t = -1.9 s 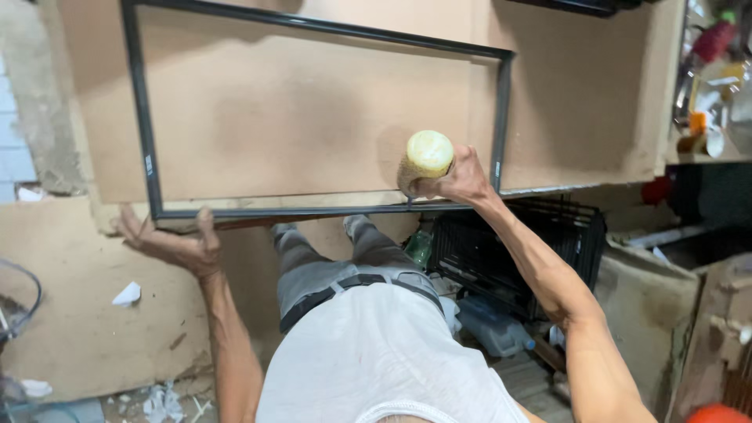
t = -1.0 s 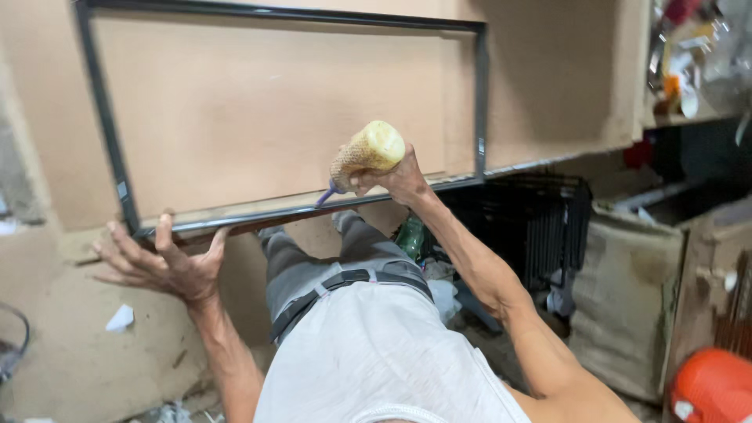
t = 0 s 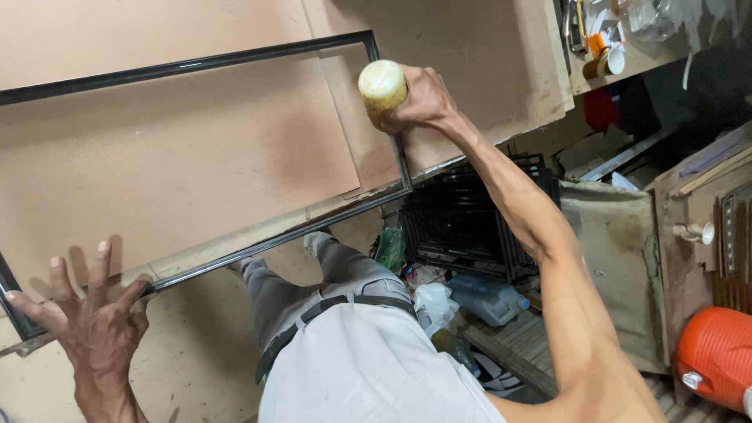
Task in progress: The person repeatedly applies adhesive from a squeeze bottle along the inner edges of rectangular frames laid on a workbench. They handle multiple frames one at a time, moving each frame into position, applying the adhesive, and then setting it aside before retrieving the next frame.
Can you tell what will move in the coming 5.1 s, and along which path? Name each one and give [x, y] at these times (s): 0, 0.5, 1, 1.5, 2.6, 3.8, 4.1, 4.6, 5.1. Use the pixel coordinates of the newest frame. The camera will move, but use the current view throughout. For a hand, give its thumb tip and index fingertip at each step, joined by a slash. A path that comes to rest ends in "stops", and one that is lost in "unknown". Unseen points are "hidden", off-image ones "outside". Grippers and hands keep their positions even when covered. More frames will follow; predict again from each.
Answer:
yellowish glue squeeze bottle with purple nozzle: [383, 94] [362, 100] [441, 155] [439, 213] [509, 373] [516, 210] [331, 172] [115, 161] [44, 213]
black rectangular picture frame: [206, 165] [190, 170] [187, 173] [73, 108] hidden hidden hidden outside outside
black rectangular picture frame: hidden hidden hidden hidden [462, 248] [262, 202] [206, 195] [136, 149] [107, 180]
left hand: [144, 296]/[146, 281] [139, 298]/[140, 292] [149, 304]/[139, 293] [56, 253]/[26, 253] [464, 232]/[478, 227] [77, 279]/[88, 275] [38, 283]/[56, 291] [88, 286]/[43, 292] [88, 292]/[33, 296]
right hand: [383, 118]/[374, 74] [351, 92]/[346, 72] [413, 173]/[435, 128] [442, 228]/[440, 188] [518, 390]/[505, 357] [534, 234]/[498, 193] [345, 191]/[305, 149] [121, 186]/[87, 146] [58, 241]/[19, 196]

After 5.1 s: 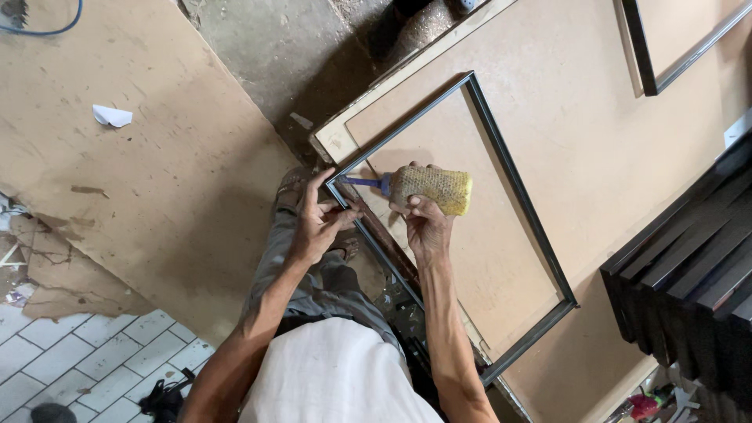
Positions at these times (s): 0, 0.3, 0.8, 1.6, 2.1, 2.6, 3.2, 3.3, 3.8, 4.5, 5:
yellowish glue squeeze bottle with purple nozzle: [428, 190] [419, 199] [492, 148] [524, 224] [589, 326] [567, 324] [497, 392] [506, 373] [402, 186] [468, 313] [526, 350]
black rectangular picture frame: [461, 221] [460, 224] [451, 233] [443, 230] [412, 219] [407, 207] [414, 210] [419, 209] [446, 218] [439, 206] [437, 206]
left hand: [354, 212]/[332, 169] [351, 217]/[330, 177] [341, 226]/[321, 185] [322, 218]/[299, 180] [294, 201]/[270, 162] [290, 191]/[281, 174] [296, 195]/[284, 176] [298, 193]/[284, 176] [297, 182]/[313, 180] [272, 169]/[298, 175] [273, 135]/[293, 144]
right hand: [415, 206]/[428, 168] [403, 217]/[423, 177] [473, 155]/[498, 127] [497, 212]/[541, 202] [571, 311]/[600, 318] [554, 310]/[589, 312] [484, 389]/[508, 377] [489, 378]/[507, 363] [386, 212]/[402, 170] [448, 317]/[468, 294] [534, 357]/[527, 334]

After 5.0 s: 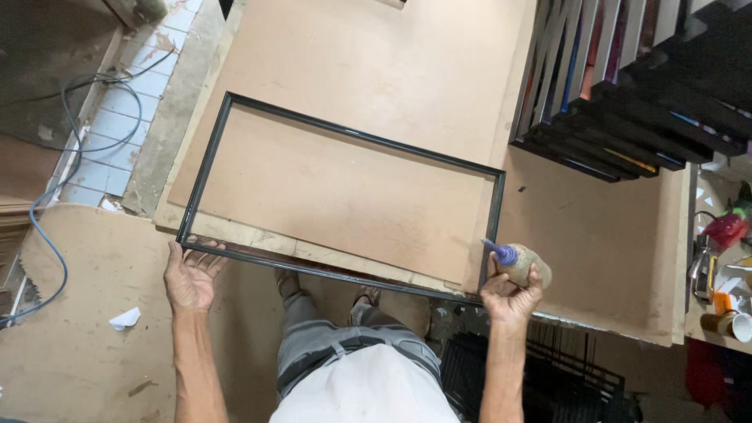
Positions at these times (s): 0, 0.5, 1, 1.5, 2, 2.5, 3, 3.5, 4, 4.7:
yellowish glue squeeze bottle with purple nozzle: [523, 264] [506, 284] [491, 309] [481, 308] [469, 350] outside outside outside outside [543, 318]
black rectangular picture frame: [350, 202] [353, 212] [303, 164] [337, 102] [336, 75] hidden hidden hidden [372, 68] [372, 68]
black rectangular picture frame: hidden hidden hidden hidden hidden hidden outside outside [496, 384] [360, 228]
left hand: [166, 239]/[194, 235] [175, 221]/[200, 243] [149, 216]/[164, 229] [202, 142]/[136, 110] [271, 135]/[267, 101] [452, 368]/[473, 361] [521, 412]/[543, 421] [504, 412]/[506, 411] [463, 328]/[455, 317] [214, 259]/[219, 259]
right hand: [529, 264]/[517, 249] [513, 295]/[507, 264] [498, 318]/[494, 289] [492, 319]/[487, 290] [483, 369]/[468, 326] outside outside outside outside [554, 335]/[543, 294]

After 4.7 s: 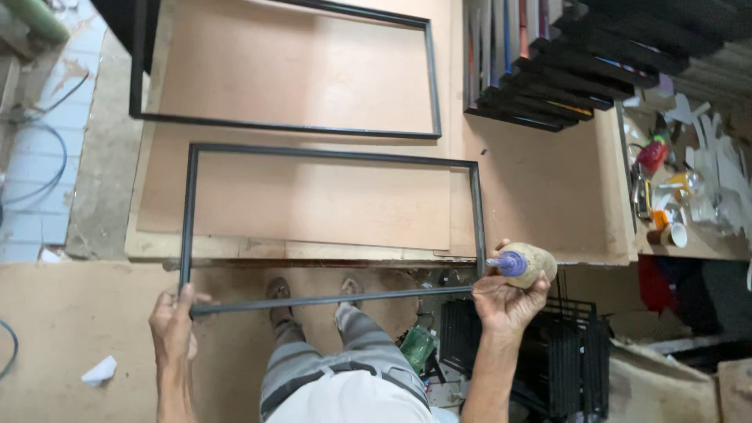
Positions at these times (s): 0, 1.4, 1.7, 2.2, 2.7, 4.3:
yellowish glue squeeze bottle with purple nozzle: [525, 266] [239, 222] [240, 231] [242, 166] [241, 100] [455, 165]
black rectangular picture frame: [335, 223] [298, 202] [296, 207] [303, 206] [310, 212] [307, 202]
left hand: [190, 287]/[194, 287] [226, 285]/[220, 272] [222, 292]/[219, 278] [230, 295]/[226, 285] [232, 295]/[228, 285] [222, 219]/[215, 210]
right hand: [538, 278]/[520, 245] [240, 239]/[232, 210] [238, 252]/[230, 215] [238, 186]/[234, 147] [229, 117]/[233, 80] [442, 169]/[458, 141]

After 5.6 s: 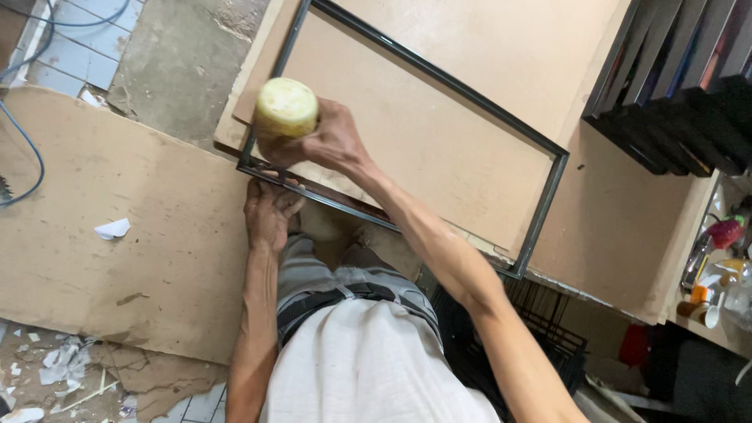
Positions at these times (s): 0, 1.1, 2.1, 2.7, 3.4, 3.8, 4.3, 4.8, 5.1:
yellowish glue squeeze bottle with purple nozzle: [284, 120] [561, 237] [569, 211] [540, 202] [555, 254] [580, 279] [570, 273] [537, 271] [502, 336]
black rectangular picture frame: [402, 135] [401, 142] [389, 139] [397, 137] [419, 73] [470, 78] [563, 55] stops
left hand: [265, 177]/[273, 170] [203, 146]/[241, 145] [225, 119]/[243, 129] [218, 114]/[227, 114] [297, 177]/[301, 178] [393, 213]/[386, 198] [466, 217]/[466, 200] [461, 217]/[492, 179] [442, 248]/[474, 224]
right hand: [273, 146]/[280, 100] [569, 239]/[561, 222] [573, 213]/[572, 198] [551, 209]/[547, 185] [559, 259]/[560, 246] [583, 283]/[583, 272] [575, 278]/[567, 262] [577, 261]/[568, 242] [513, 344]/[508, 315]

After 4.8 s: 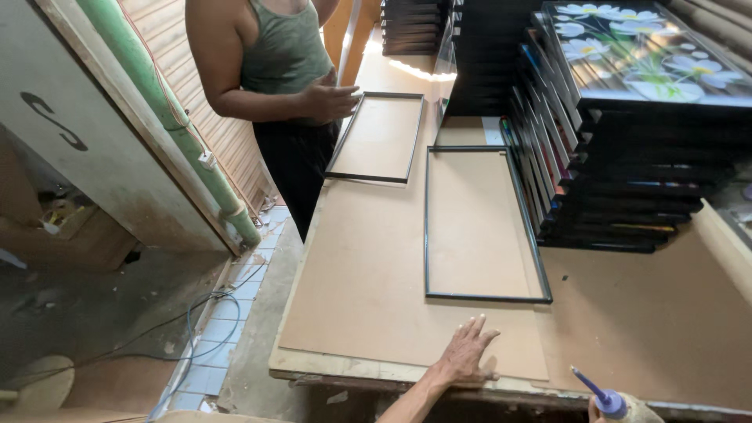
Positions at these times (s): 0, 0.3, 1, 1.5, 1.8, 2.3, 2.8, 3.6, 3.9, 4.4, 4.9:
yellowish glue squeeze bottle with purple nozzle: [626, 410] outside outside outside outside outside outside outside [631, 375] [547, 333] [414, 360]
black rectangular picture frame: hidden hidden hidden outside outside outside outside [444, 409] [438, 392] [445, 384] [434, 365]
left hand: [495, 378]/[497, 329] [497, 421]/[507, 378] outside outside outside outside outside/[487, 417] [330, 401]/[341, 416] [310, 399]/[322, 405] outside outside/[330, 419]
right hand: [647, 374]/[630, 359] outside outside outside outside outside outside outside [648, 380]/[618, 357] [553, 339]/[533, 323] [411, 373]/[403, 358]

